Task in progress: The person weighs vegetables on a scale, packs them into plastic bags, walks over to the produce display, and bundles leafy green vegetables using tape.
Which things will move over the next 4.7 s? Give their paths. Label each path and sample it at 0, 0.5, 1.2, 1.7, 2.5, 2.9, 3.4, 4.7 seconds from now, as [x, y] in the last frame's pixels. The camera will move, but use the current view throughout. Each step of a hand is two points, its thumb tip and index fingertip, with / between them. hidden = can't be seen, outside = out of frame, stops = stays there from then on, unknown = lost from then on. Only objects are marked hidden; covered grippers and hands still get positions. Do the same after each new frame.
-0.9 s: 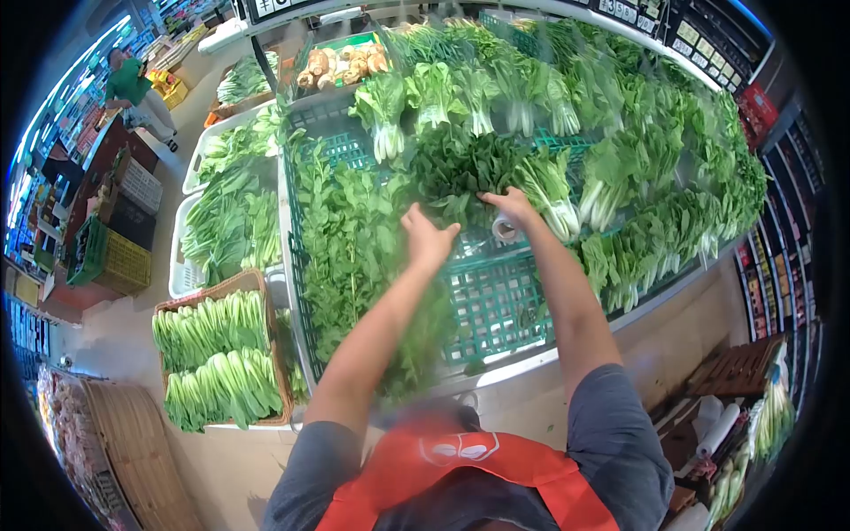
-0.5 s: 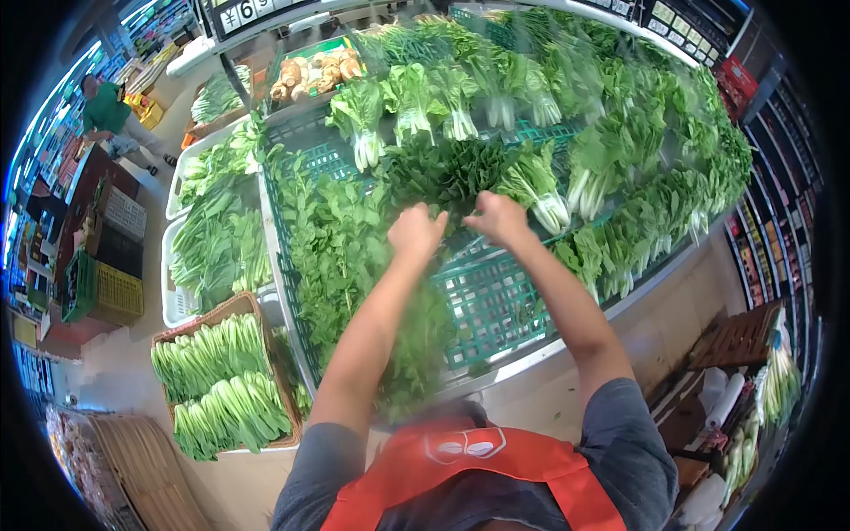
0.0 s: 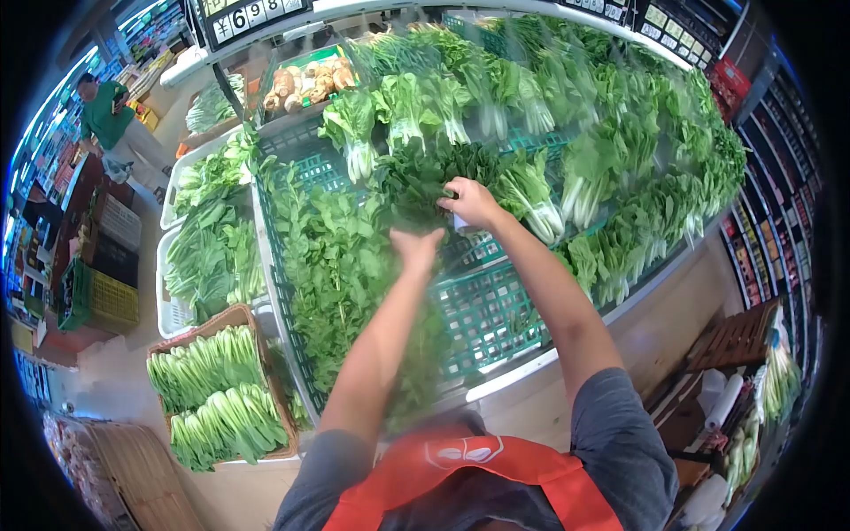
roll of tape: [464, 220] [463, 199] [513, 235] [543, 251] [487, 329] stops
bunch of dark leafy greens: [410, 196] [409, 204] [412, 210] [422, 231] [422, 231] [422, 231] [420, 231] [488, 197]
left hand: [431, 223]/[402, 216] [440, 237]/[404, 238] [442, 239]/[397, 233] [453, 269]/[413, 249] [484, 323]/[479, 317] [456, 287]/[441, 278] [419, 258]/[412, 258] [487, 253]/[498, 238]
right hand: [441, 202]/[445, 196] [448, 172]/[444, 174] [478, 221]/[493, 222] [514, 216]/[518, 215] [470, 243]/[463, 224] [458, 201]/[465, 182] [437, 259]/[448, 243] [546, 239]/[533, 228]

